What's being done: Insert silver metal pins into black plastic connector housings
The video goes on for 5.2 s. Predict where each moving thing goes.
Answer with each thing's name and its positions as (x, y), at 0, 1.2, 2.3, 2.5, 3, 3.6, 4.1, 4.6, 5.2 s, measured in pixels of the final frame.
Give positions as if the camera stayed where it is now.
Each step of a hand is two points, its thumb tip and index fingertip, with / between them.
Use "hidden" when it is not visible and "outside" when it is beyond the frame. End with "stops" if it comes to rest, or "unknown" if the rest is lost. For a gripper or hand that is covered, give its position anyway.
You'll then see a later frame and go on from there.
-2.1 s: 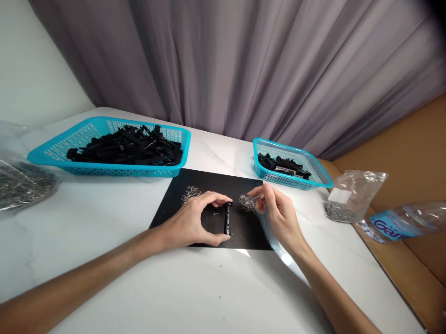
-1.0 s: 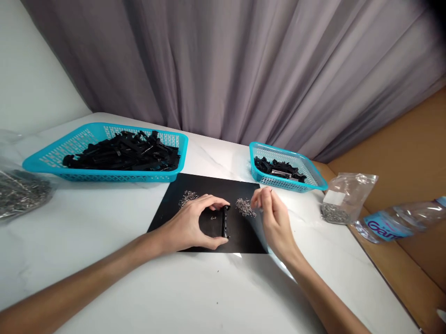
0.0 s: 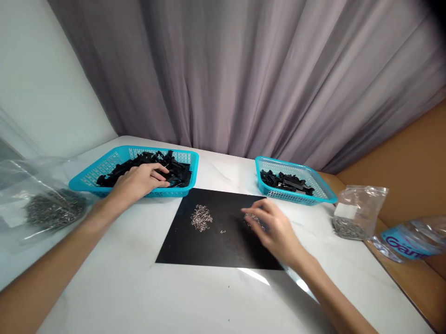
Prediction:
black plastic connector housing: hidden (223, 209) (229, 217) (230, 216) (232, 223) (232, 228) (232, 236) (232, 229) (228, 227)
small flat-tipped metal tool: hidden (256, 229) hidden hidden hidden (248, 240) (247, 244) (245, 241) (242, 235)
left hand: (174, 183)/(169, 175) (233, 214)/(234, 206) (237, 241)/(233, 196) (238, 239)/(236, 199) (238, 244)/(240, 204) (230, 243)/(237, 208) (231, 244)/(242, 220) (230, 246)/(237, 209) (234, 249)/(232, 214)
right hand: (252, 217)/(243, 211) (249, 222)/(242, 224) (243, 223)/(243, 223) (243, 222)/(242, 224) (239, 231)/(237, 233) (237, 242)/(232, 248) (232, 255)/(235, 252) (239, 239)/(238, 241) (248, 228)/(245, 234)

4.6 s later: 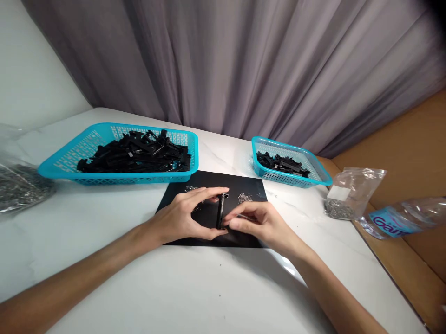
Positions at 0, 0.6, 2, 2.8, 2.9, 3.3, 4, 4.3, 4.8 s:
small flat-tipped metal tool: (235, 223) (232, 218) hidden (256, 209) (257, 209) (252, 213) (245, 219) (243, 225) hidden
left hand: (219, 228)/(227, 191) (223, 231)/(221, 197) (223, 229)/(223, 197) (225, 237)/(229, 199) (226, 236)/(232, 197) (228, 239)/(230, 197) (229, 238)/(230, 199) (229, 237)/(231, 198) (226, 232)/(228, 200)
right hand: (229, 222)/(227, 224) (238, 211)/(235, 217) (258, 192)/(253, 194) (242, 201)/(233, 197) (243, 201)/(237, 198) (238, 201)/(236, 203) (235, 203)/(228, 203) (236, 205)/(226, 201) (232, 212)/(222, 201)

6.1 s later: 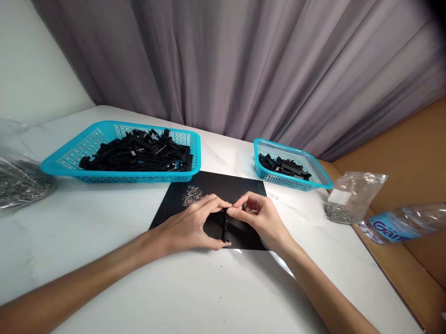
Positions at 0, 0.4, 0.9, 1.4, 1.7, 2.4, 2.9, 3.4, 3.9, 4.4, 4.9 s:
black plastic connector housing: (224, 225) (225, 224) (225, 225) (225, 226) (226, 221) (300, 168) hidden hidden hidden hidden hidden
black plastic connector housing: hidden hidden hidden hidden hidden hidden (171, 131) (194, 182) (193, 182) (197, 187) (199, 192)
small flat-tipped metal tool: hidden (250, 212) (240, 209) (237, 213) (238, 209) hidden hidden hidden hidden hidden (224, 206)
left hand: (227, 242)/(232, 212) (228, 247)/(231, 209) (229, 245)/(232, 211) (228, 245)/(232, 215) (230, 240)/(232, 206) (175, 153)/(172, 151) (175, 133)/(173, 130) (201, 184)/(202, 165) (191, 170)/(198, 171) (202, 192)/(199, 186) (206, 201)/(209, 188)
right hand: (227, 210)/(236, 213) (253, 193)/(244, 213) (237, 206)/(240, 214) (237, 208)/(236, 212) (230, 212)/(232, 221) (297, 170)/(297, 168) (309, 164)/(306, 159) (207, 230)/(196, 210) (208, 217)/(201, 210) (214, 215)/(207, 211) (217, 204)/(211, 207)

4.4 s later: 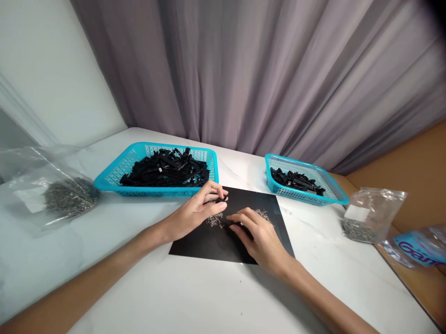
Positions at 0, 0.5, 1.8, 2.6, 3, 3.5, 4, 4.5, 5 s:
black plastic connector housing: (221, 199) (222, 204) (232, 224) (235, 225) (235, 225) (235, 229) (232, 214) stops
small flat-tipped metal tool: hidden (243, 218) hidden (258, 228) (249, 241) (244, 245) (279, 206) (276, 214) (281, 209)
left hand: (225, 204)/(222, 198) (228, 213)/(230, 201) (229, 237)/(239, 211) (233, 239)/(242, 211) (237, 239)/(244, 208) (232, 238)/(244, 212) (236, 228)/(237, 200) stops
right hand: (234, 226)/(227, 222) (236, 216)/(231, 218) (238, 240)/(234, 243) (244, 236)/(242, 232) (254, 243)/(240, 237) (250, 247)/(235, 253) (280, 209)/(272, 206) (278, 214)/(265, 204) (273, 207)/(270, 210)

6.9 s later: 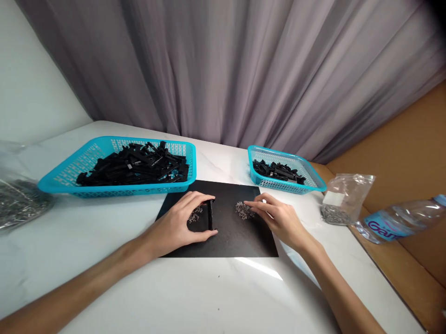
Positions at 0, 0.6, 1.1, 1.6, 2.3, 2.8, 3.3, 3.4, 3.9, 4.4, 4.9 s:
black plastic connector housing: (210, 215) (210, 215) (213, 214) (221, 223) (214, 209) (215, 212) (214, 213) (214, 210) (214, 206) stops
small flat-tipped metal tool: hidden hidden (249, 219) (240, 227) (233, 232) (232, 235) (231, 237) (234, 230) (238, 245) (234, 243) (231, 242)
left hand: (214, 229)/(216, 200) (214, 230)/(217, 201) (219, 230)/(219, 199) (225, 245)/(227, 207) (224, 224)/(217, 190) (218, 230)/(218, 190) (219, 232)/(217, 191) (220, 228)/(215, 189) (225, 222)/(216, 190) stops
right hand: (256, 208)/(245, 204) (251, 208)/(248, 212) (242, 211)/(243, 215) (233, 217)/(230, 216) (229, 220)/(232, 213) (227, 221)/(231, 214) (228, 222)/(226, 216) (232, 219)/(227, 218) (230, 231)/(227, 227) (228, 229)/(227, 233) (227, 229)/(227, 233)

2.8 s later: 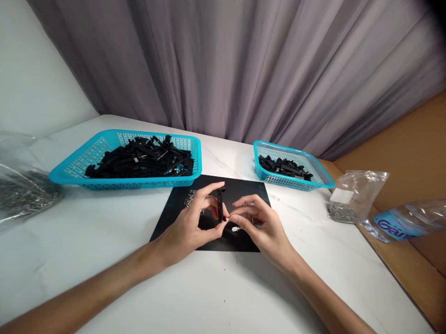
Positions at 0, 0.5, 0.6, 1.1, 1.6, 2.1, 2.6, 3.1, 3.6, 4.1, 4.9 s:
black plastic connector housing: (220, 205) (220, 206) (219, 203) (219, 199) (218, 199) (217, 199) (215, 197) (222, 205) (229, 222) stops
small flat-tipped metal tool: (238, 228) (237, 230) (240, 224) (244, 239) (240, 237) (237, 235) (240, 228) (243, 221) (251, 221) (249, 224) (246, 229)
left hand: (224, 224)/(224, 184) (225, 225)/(223, 185) (226, 222)/(221, 182) (231, 215)/(222, 184) (230, 217)/(220, 183) (230, 214)/(219, 184) (229, 208)/(219, 185) (231, 225)/(227, 190) (232, 240)/(236, 204) (232, 238)/(238, 205) (231, 242)/(237, 207)
right hand: (233, 215)/(236, 208) (234, 215)/(232, 210) (238, 212)/(233, 212) (236, 225)/(233, 220) (234, 223)/(232, 226) (233, 223)/(232, 226) (229, 222)/(229, 221) (242, 211)/(239, 214) (240, 211)/(235, 213) (242, 213)/(235, 216) (243, 212)/(236, 210)

